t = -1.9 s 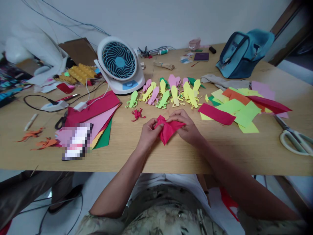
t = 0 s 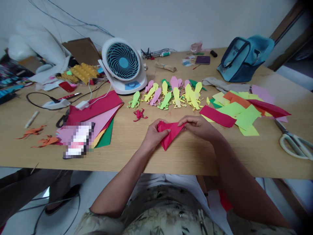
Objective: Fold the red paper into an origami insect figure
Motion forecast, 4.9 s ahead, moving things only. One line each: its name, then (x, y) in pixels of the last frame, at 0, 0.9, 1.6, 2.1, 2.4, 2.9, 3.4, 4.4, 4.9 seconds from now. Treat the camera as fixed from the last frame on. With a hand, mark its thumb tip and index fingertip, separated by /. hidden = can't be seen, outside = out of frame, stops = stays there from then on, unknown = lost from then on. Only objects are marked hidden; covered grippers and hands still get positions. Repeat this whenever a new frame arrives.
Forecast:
red folded origami paper: (169, 133) (171, 136) (170, 138) (170, 139) (172, 136) (171, 134) (176, 122) (175, 136) (172, 136)
left hand: (172, 131)/(168, 125) (173, 133)/(173, 128) (175, 135)/(172, 128) (179, 135)/(175, 128) (181, 140)/(175, 127) (179, 134)/(175, 127) (173, 124)/(173, 118) (168, 124)/(165, 133) (165, 123)/(166, 126)
right hand: (183, 125)/(179, 127) (180, 133)/(175, 133) (180, 131)/(180, 132) (179, 130)/(180, 131) (177, 127)/(180, 128) (179, 124)/(178, 122) (173, 126)/(172, 118) (174, 134)/(177, 137) (173, 134)/(178, 139)

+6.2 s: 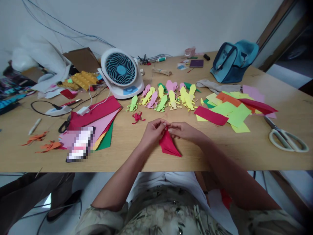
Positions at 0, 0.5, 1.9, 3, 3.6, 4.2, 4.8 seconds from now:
red folded origami paper: (169, 144) (165, 139) (167, 134) (168, 135) (168, 134) stops
left hand: (168, 124)/(168, 126) (171, 125)/(173, 123) (171, 131)/(173, 132) (170, 131)/(173, 130) (170, 128)/(173, 128) (170, 128)/(170, 124) (170, 127)/(171, 126)
right hand: (169, 129)/(168, 133) (167, 132)/(169, 130) (178, 125)/(178, 120) (183, 127)/(184, 128) (175, 125)/(175, 124) (175, 124)/(176, 121) (175, 123)/(177, 123)

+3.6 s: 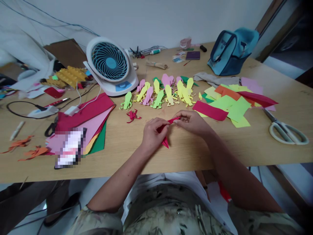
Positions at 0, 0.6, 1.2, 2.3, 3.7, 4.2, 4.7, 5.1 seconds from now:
red folded origami paper: (165, 133) (165, 130) (165, 131) (167, 135) (161, 146) (162, 145) (160, 148) (161, 149)
left hand: (167, 126)/(171, 125) (167, 125)/(167, 121) (167, 125)/(168, 123) (172, 127)/(170, 128) (159, 139)/(163, 138) (159, 139)/(165, 139) (159, 142)/(165, 145) (159, 147)/(163, 150)
right hand: (173, 122)/(173, 121) (173, 121)/(173, 118) (173, 120)/(175, 119) (171, 119)/(172, 122) (168, 150)/(164, 142) (168, 151)/(166, 146) (169, 152)/(166, 148) (173, 154)/(165, 153)

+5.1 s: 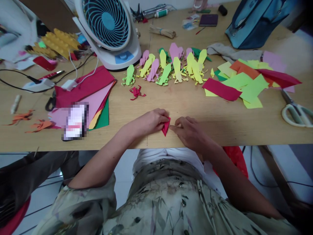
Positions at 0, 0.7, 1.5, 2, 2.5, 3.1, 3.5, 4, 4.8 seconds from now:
red folded origami paper: (166, 127) (165, 126) (165, 127) (165, 123) (163, 116) (165, 123) stops
left hand: (165, 124)/(169, 128) (162, 125)/(170, 126) (162, 123)/(172, 123) (167, 128)/(171, 123) (167, 131)/(170, 122) (162, 125)/(170, 120) (156, 126)/(170, 119) (158, 124)/(166, 117) (161, 127)/(165, 120)
right hand: (178, 132)/(170, 130) (168, 131)/(166, 132) (169, 132)/(168, 135) (171, 137)/(165, 135) (170, 142)/(167, 137) (175, 133)/(170, 127) (172, 133)/(167, 128) (171, 138)/(165, 132) (167, 146)/(164, 135)

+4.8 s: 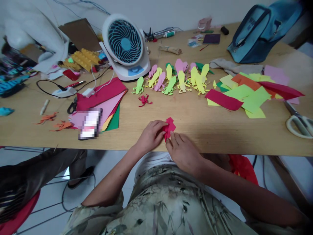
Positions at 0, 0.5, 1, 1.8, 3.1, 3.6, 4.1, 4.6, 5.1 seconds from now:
red folded origami paper: (169, 128) (168, 128) (170, 127) (167, 129) (171, 120) (171, 122) (173, 122) stops
left hand: (165, 132)/(168, 126) (163, 132)/(168, 128) (169, 133)/(170, 128) (168, 134)/(165, 121) (169, 125)/(167, 115) (169, 122)/(168, 121) (169, 123)/(168, 123) (171, 122)/(168, 122) (171, 124)/(172, 115)
right hand: (170, 150)/(168, 139) (171, 136)/(171, 138) (177, 137)/(172, 133) (172, 127)/(171, 126) (175, 119)/(173, 118) (174, 120)/(173, 120) (173, 120)/(173, 119) (175, 119)/(174, 118) (177, 119)/(177, 118)

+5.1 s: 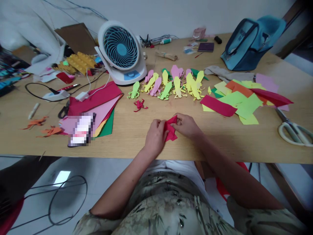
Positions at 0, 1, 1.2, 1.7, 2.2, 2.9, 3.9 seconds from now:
left hand: (166, 130)/(167, 121) (167, 131)/(166, 128) (167, 131)/(167, 128) (166, 131)/(166, 129) (166, 130)/(166, 129) (166, 134)/(169, 129) (167, 134)/(170, 127)
right hand: (173, 125)/(173, 124) (176, 121)/(175, 120) (176, 120)/(175, 120) (176, 120)/(175, 119) (177, 119)/(175, 118) (173, 117)/(174, 117) (170, 118)/(173, 117)

